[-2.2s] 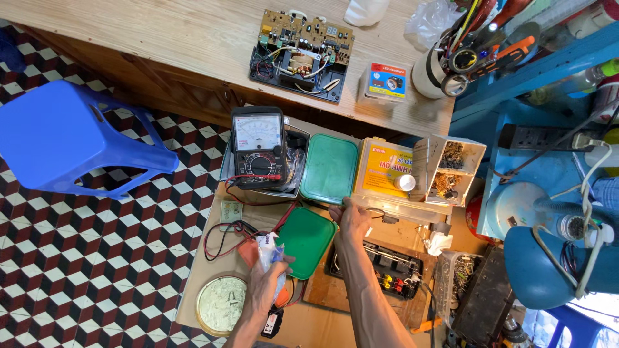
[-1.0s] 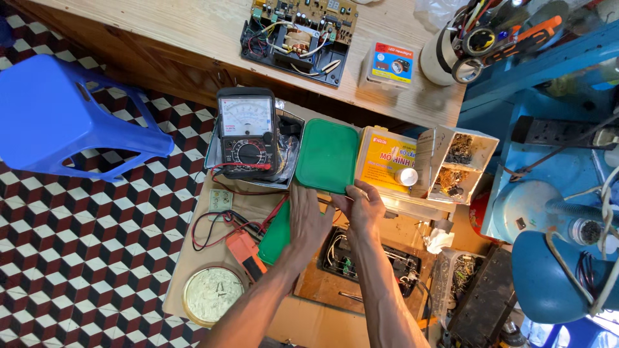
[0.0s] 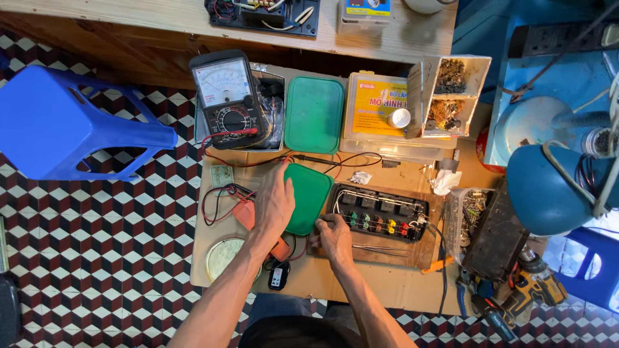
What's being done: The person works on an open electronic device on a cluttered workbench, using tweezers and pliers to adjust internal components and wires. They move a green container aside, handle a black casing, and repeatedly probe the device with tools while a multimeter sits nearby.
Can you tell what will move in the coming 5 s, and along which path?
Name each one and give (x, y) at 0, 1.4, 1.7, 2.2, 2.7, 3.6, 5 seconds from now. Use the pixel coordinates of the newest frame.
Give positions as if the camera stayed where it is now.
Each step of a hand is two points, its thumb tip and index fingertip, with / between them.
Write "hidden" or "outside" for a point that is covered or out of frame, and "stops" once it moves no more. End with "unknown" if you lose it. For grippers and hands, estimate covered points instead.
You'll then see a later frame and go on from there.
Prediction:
green plastic lid: (306, 198) (514, 295) outside (563, 347) (438, 215) (408, 233) (307, 333)
white plastic tub of parts: hidden (598, 235) (598, 235) (598, 235) (598, 235) (598, 235) (404, 291)
left hand: (291, 182)/(285, 165) (385, 245)/(376, 229) (427, 273)/(418, 256) (391, 238)/(379, 223) (333, 145)/(319, 131) (309, 203)/(304, 193) (237, 281)/(237, 271)
right hand: (320, 220)/(323, 219) (558, 276)/(547, 260) (566, 256)/(554, 243) (522, 273)/(508, 262) (447, 273)/(443, 266) (555, 234)/(558, 234) (429, 287)/(417, 274)

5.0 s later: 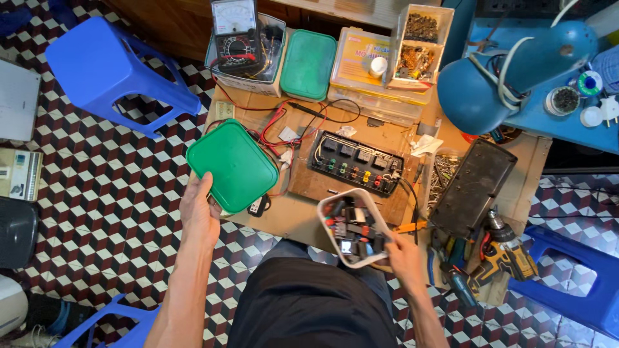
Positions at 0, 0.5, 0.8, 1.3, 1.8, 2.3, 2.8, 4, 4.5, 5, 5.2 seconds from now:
green plastic lid: (232, 165) (83, 112) (123, 88) (290, 155) (286, 159) (285, 153) (297, 147) (331, 147) (321, 142) (327, 120) (329, 133)
white plastic tub of parts: (355, 227) (309, 185) (314, 176) (292, 156) (286, 152) hidden hidden hidden hidden hidden hidden
open black electronic device: (356, 163) (356, 163) (356, 163) (356, 163) (356, 163) (356, 163) (356, 163) (356, 163) (356, 163) (356, 147) (349, 143)
left hand: (206, 176)/(209, 172) (209, 169)/(214, 164) (257, 163)/(257, 151) (292, 195)/(312, 188) (292, 156)/(291, 143) (290, 153)/(290, 148) (293, 153)/(292, 149) (304, 217)/(308, 154) (301, 220)/(307, 155) (300, 187)/(281, 171) (297, 197)/(293, 198)
right hand: (388, 244)/(380, 234) (338, 205)/(331, 194) (341, 206)/(343, 196) (360, 208)/(364, 197) (345, 195)/(346, 191) (343, 197)/(342, 194) (344, 198)/(342, 203) (314, 214)/(313, 220) (313, 214)/(311, 218) (365, 187)/(388, 173) (353, 181)/(379, 139)

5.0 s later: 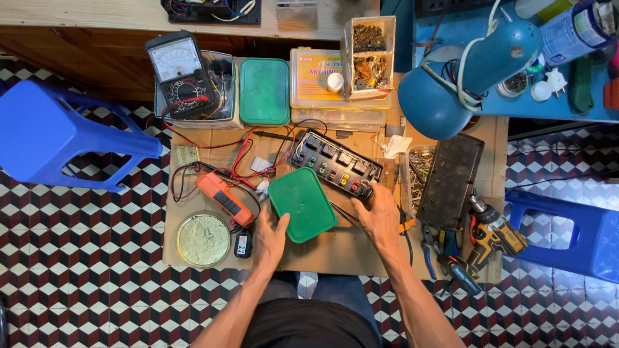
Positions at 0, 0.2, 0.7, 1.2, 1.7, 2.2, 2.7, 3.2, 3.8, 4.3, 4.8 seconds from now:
green plastic lid: (302, 204) (303, 206) (298, 203) (329, 183) (373, 154) stops
open black electronic device: (336, 164) (327, 162) (337, 160) (352, 158) (341, 166) (361, 177) (361, 177) (345, 180) (340, 182) (355, 179) (350, 180)
metal tweezers: (345, 214) (345, 214) (345, 214) (346, 214) (346, 215) (359, 229) (408, 254) (429, 210) (426, 177) (419, 172) (415, 165)
left hand: (289, 216)/(266, 202) (288, 225)/(284, 225) (275, 218)/(269, 208) (320, 198)/(322, 191) (343, 226)/(332, 215) (338, 239)/(335, 231) (336, 199)/(335, 171) (301, 165)/(294, 163) (298, 184)/(284, 181) (386, 185)/(387, 168) (382, 182)/(382, 171)
right hand: (353, 201)/(372, 183) (340, 197)/(357, 151) (350, 196)/(368, 144) (359, 201)/(388, 149) (348, 207)/(372, 158) (378, 228)/(388, 205) (389, 254)/(386, 251) (402, 213)/(397, 212) (402, 184)/(399, 191) (396, 181)/(396, 177) (395, 182)/(395, 181)

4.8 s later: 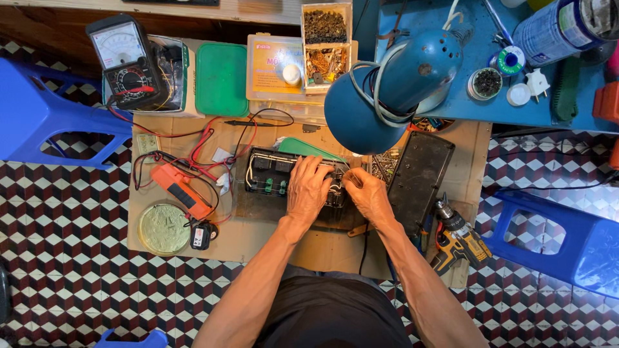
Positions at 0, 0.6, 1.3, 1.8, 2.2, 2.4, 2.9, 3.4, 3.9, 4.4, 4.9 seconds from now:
metal tweezers: (344, 168) (366, 169) (356, 172) (355, 173) (356, 174) (357, 176) stops
left hand: (329, 180)/(329, 168) (330, 184)/(329, 174) (334, 179)/(334, 182) (337, 186)/(334, 186) (345, 181)/(343, 177) (343, 182)/(344, 178) (336, 184)/(336, 176) (334, 190)/(331, 183) (333, 189)/(331, 187) (335, 190)/(331, 187) (340, 197)/(331, 183)
right hand: (344, 180)/(346, 179) (356, 182)/(355, 184) (349, 183)/(350, 189) (348, 184)/(351, 193) (349, 185)/(351, 193) (349, 185)/(351, 193) (349, 185)/(351, 192) (350, 185)/(350, 194) (350, 188)/(348, 189) stops

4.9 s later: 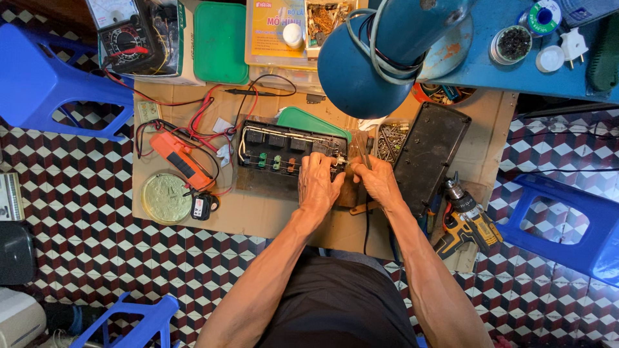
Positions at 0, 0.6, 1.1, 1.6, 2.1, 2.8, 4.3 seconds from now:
left hand: (343, 176)/(334, 160) (344, 180)/(336, 158) (344, 179)/(335, 161) (345, 179)/(335, 162) (346, 178)/(337, 166) (343, 172)/(334, 162) (344, 163)/(336, 159)

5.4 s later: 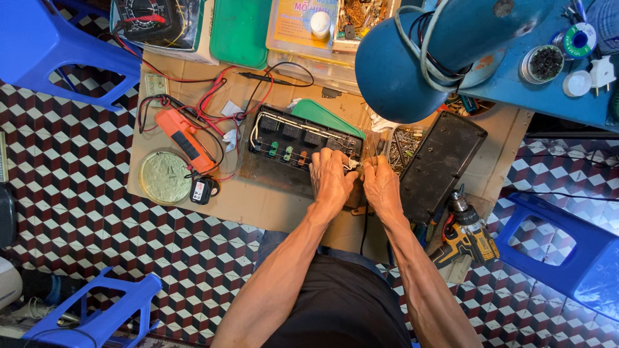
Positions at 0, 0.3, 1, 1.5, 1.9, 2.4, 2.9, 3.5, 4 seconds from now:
metal tweezers: (375, 151) (376, 151) (376, 151) (356, 150) (374, 143) (376, 151) (350, 147) (370, 146) (390, 180)
left hand: (357, 176)/(346, 162) (357, 175)/(346, 162) (352, 166)/(346, 158) (352, 166)/(348, 158) (353, 165)/(347, 157) (353, 166)/(348, 158) (352, 164)/(349, 157) (354, 164)/(348, 158) (353, 169)/(348, 158)
right hand: (368, 162)/(367, 166) (368, 162)/(366, 167) (363, 163)/(363, 166) (353, 152)/(358, 145) (361, 153)/(360, 157) (364, 158)/(360, 158) (357, 157)/(360, 152) (362, 158)/(360, 155) (378, 187)/(375, 186)

